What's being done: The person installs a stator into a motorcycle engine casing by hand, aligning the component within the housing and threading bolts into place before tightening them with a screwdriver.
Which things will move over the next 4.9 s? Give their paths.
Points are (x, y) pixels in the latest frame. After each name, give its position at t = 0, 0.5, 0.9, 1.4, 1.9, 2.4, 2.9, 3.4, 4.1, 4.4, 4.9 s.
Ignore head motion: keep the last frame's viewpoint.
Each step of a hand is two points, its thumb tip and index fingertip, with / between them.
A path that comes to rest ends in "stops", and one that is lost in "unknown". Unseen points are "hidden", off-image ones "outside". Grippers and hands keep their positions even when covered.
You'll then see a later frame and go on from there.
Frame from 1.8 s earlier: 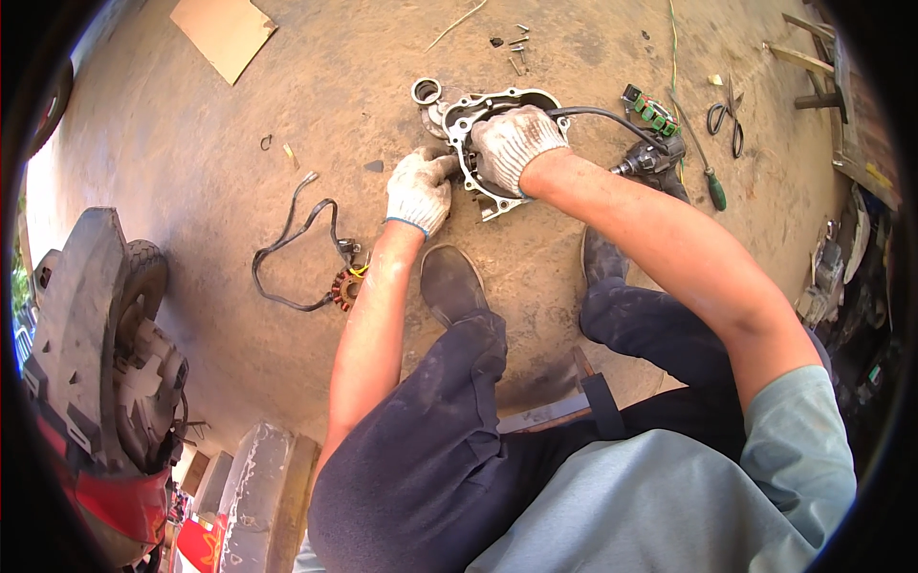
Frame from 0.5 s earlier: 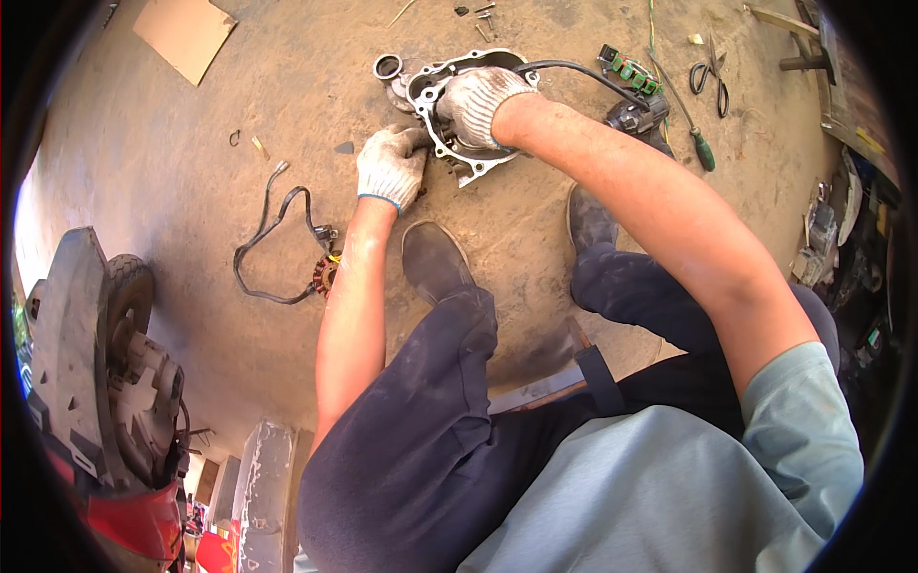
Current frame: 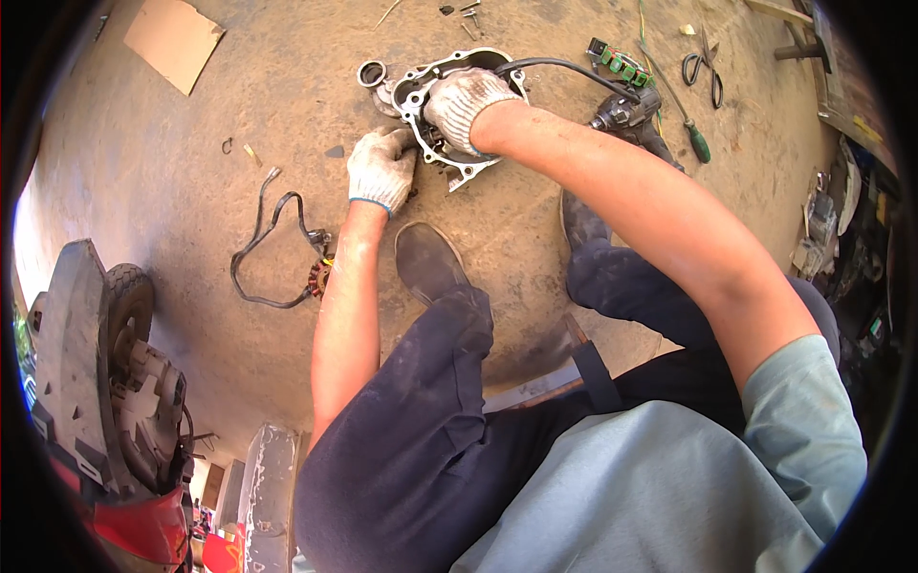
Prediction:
left hand: (411, 150)/(414, 137) (417, 144)/(412, 130) (417, 143)/(416, 131) (420, 139)/(419, 125) (417, 137)/(414, 136) (413, 144)/(414, 124) (424, 145)/(418, 132) (356, 142)/(346, 133) (419, 123)/(413, 109) (420, 135)/(410, 128) (418, 138)/(409, 135)
right hand: (448, 118)/(450, 117) (442, 117)/(444, 111) (439, 118)/(445, 113) (445, 119)/(449, 114) (483, 117)/(473, 110) (476, 121)/(461, 113) (456, 131)/(459, 113) (476, 117)/(463, 106) (482, 129)/(460, 123) (468, 130)/(453, 120) (460, 104)/(450, 91)

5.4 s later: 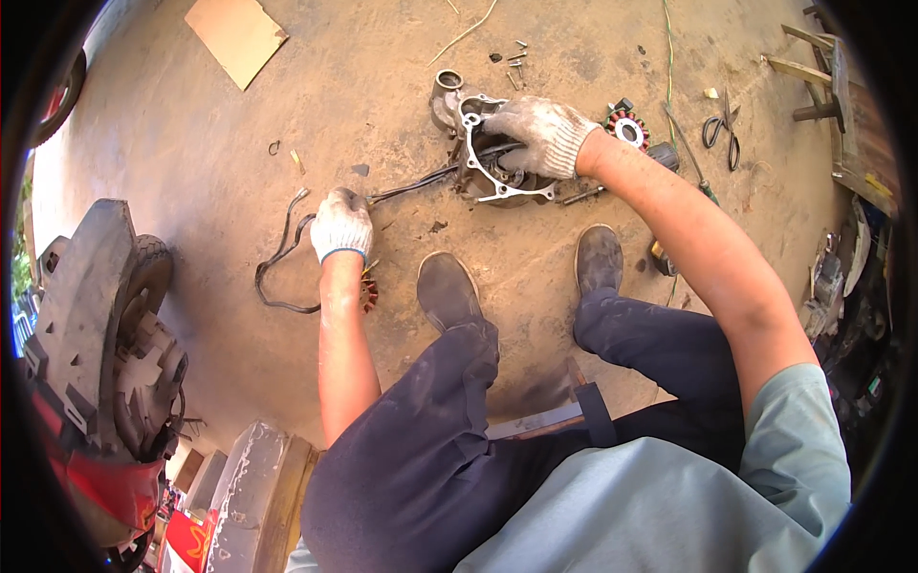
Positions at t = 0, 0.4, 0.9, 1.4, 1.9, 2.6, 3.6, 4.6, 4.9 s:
silver engine casing cover: (491, 149) (503, 147) (503, 147) (503, 147) (473, 154) (458, 160) (452, 165) (431, 191) (434, 194)
green stator coil with black cable: (627, 132) (614, 140) (587, 144) (595, 129) (543, 113) (501, 161) (537, 139) (543, 216) (547, 206)
left hand: (357, 198)/(352, 200) (396, 179)/(385, 148) (430, 174)/(425, 165) (405, 185)/(399, 180) (407, 185)/(407, 171) (423, 193)/(423, 179) (386, 187)/(388, 176) (382, 192)/(378, 189) (379, 183)/(371, 186)
right hand: (508, 155)/(492, 131) (583, 93)/(567, 65) (603, 160)/(581, 122) (612, 149)/(589, 90) (552, 177)/(544, 83) (501, 203)/(489, 127) (548, 164)/(526, 97) (547, 194)/(471, 177) (542, 187)/(469, 174)

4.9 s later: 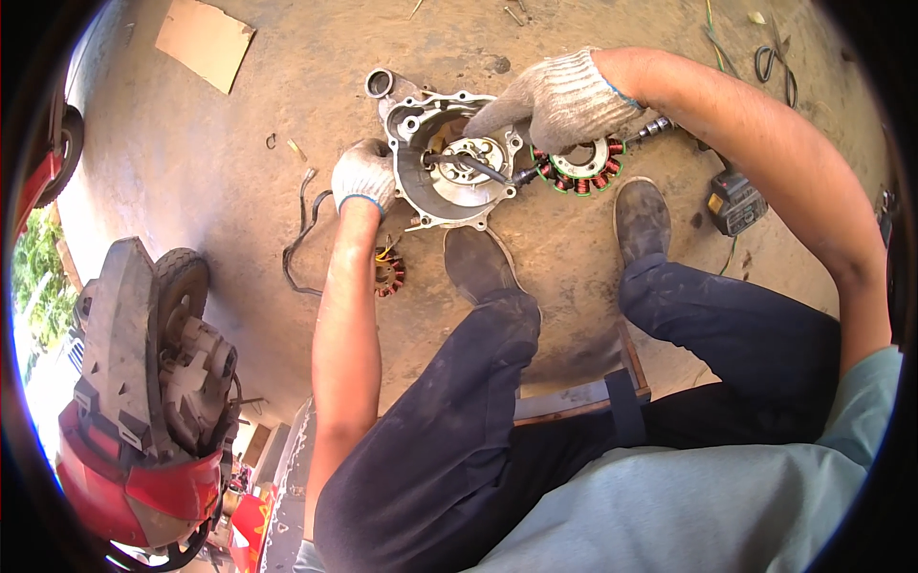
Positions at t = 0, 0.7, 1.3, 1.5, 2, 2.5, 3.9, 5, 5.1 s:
silver engine casing cover: (448, 158) (447, 143) (447, 137) (448, 135) (441, 143) (428, 152) (404, 157) stops
green stator coil with black cable: (578, 160) (556, 137) (543, 127) (542, 125) (551, 104) (485, 119) (407, 147) (409, 162) (405, 163)
left hand: (390, 152)/(384, 156) (365, 195)/(363, 175) (388, 170)/(390, 160) (388, 167)/(393, 161) (368, 174)/(375, 174) (381, 171)/(382, 151) (363, 185)/(367, 175) (360, 181)/(370, 166) (360, 184)/(369, 167)
right hand: (561, 144)/(474, 136) (567, 123)/(540, 124) (558, 112)/(542, 111) (564, 109)/(545, 109) (532, 88)/(493, 78) (445, 113)/(431, 111) (381, 122)/(378, 116) (417, 133)/(404, 133) (421, 139)/(406, 133)

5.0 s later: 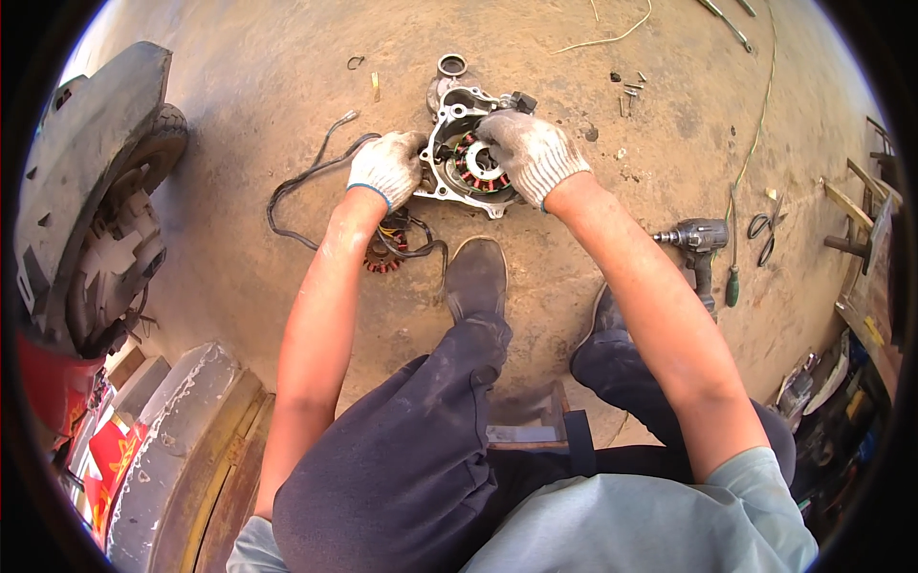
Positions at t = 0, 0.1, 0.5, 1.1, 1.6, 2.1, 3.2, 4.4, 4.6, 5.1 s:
silver engine casing cover: (462, 149) (464, 150) (465, 155) (471, 155) (479, 152) (477, 151) (476, 141) (489, 136) stops
green stator coil with black cable: (482, 162) (481, 161) (471, 176) (482, 166) (482, 166) (466, 170) (462, 152) (482, 144) (481, 143) (496, 148)
left hand: (411, 152)/(422, 144) (410, 154)/(422, 145) (416, 163)/(425, 143) (411, 159)/(424, 144) (429, 137)/(425, 125) (468, 206)/(454, 176) (465, 178)/(451, 162) (495, 168)/(473, 153) (498, 163)/(474, 152) (491, 170)/(484, 144)
right hand: (502, 143)/(488, 136) (504, 150)/(493, 138) (495, 164)/(484, 157) (518, 136)/(503, 103) (534, 135)/(509, 127) (511, 191)/(501, 183) (501, 192)/(504, 186) (540, 176)/(540, 139) (542, 174)/(534, 140) (545, 170)/(532, 141)

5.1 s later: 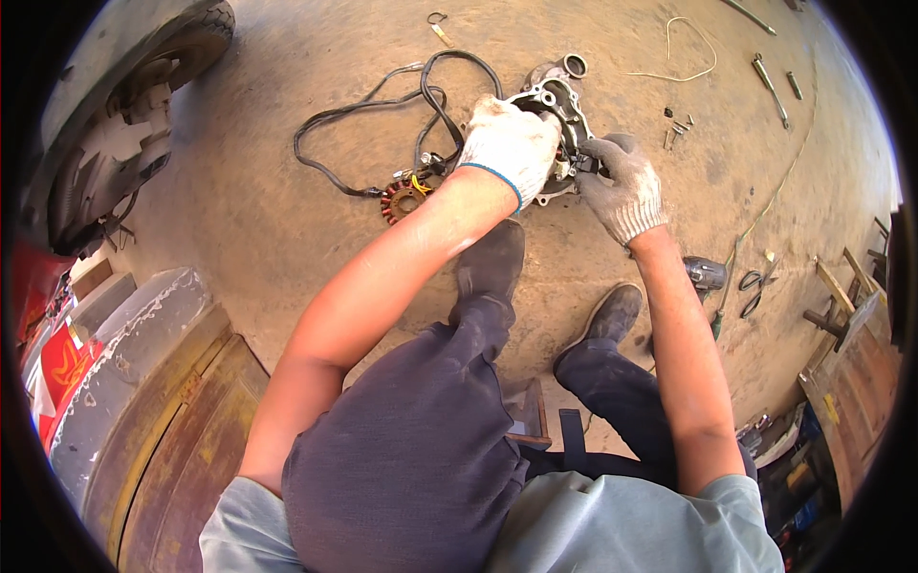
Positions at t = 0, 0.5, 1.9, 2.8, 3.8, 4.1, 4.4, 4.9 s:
silver engine casing cover: (556, 129) (566, 127) (559, 133) (552, 142) (538, 131) stops
green stator coil with black cable: (554, 140) hidden hidden (548, 157) (535, 143) stops
left hand: (541, 159)/(541, 134) (551, 158)/(556, 141) (539, 174)/(554, 138) (557, 146)/(548, 136) (613, 211)/(618, 198) (603, 177)/(606, 158) (691, 239)/(703, 208) (578, 350)/(578, 334)
right hand: (591, 174)/(587, 144) (589, 176)/(591, 156) (592, 168)/(596, 159) (695, 145)/(694, 140) (703, 132)/(703, 120) (696, 103)/(691, 104) (697, 221)/(669, 231) (662, 261)/(661, 246)

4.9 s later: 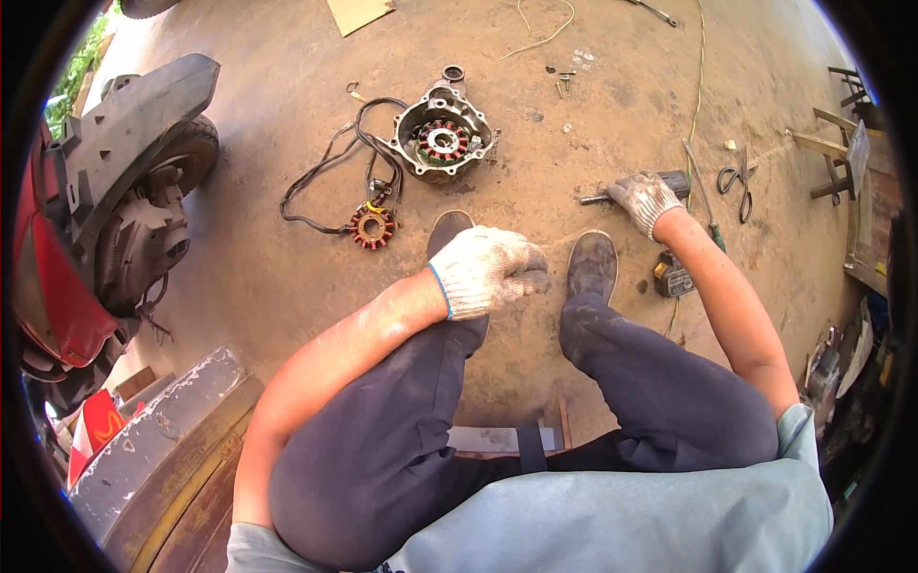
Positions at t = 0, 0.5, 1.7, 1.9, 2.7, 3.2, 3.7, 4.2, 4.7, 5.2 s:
silver engine casing cover: (442, 135) (442, 135) (442, 135) (442, 135) (442, 135) (442, 135) (459, 135) (467, 138) (469, 133) (474, 134)
green stator coil with black cable: (443, 140) (443, 140) (443, 140) (443, 140) (443, 140) (443, 140) (452, 148) (462, 153) (467, 152) hidden
small steel bolt: hidden hidden (471, 209) (476, 228) (475, 249) (494, 178) (470, 128) (473, 128) hidden hidden
metal screwdriver bit: (595, 199) (587, 175) (520, 208) (511, 228) (502, 245) (505, 193) (495, 135) (497, 133) (491, 139) (490, 136)
left hand: (535, 282)/(535, 271) (511, 246)/(514, 237) (466, 222)/(479, 215) (469, 235)/(476, 225) (467, 256)/(470, 243) (461, 214)/(458, 199) (433, 164)/(445, 135) (440, 162)/(445, 137) (446, 151)/(451, 142) (453, 141)/(456, 128)
right hand: (621, 199)/(614, 187) (594, 191)/(586, 182) (533, 217)/(525, 208) (529, 234)/(522, 220) (522, 251)/(512, 237) (508, 210)/(494, 203) (514, 136)/(509, 129) (514, 131)/(512, 127) (510, 134)/(510, 133) (507, 133)/(506, 128)

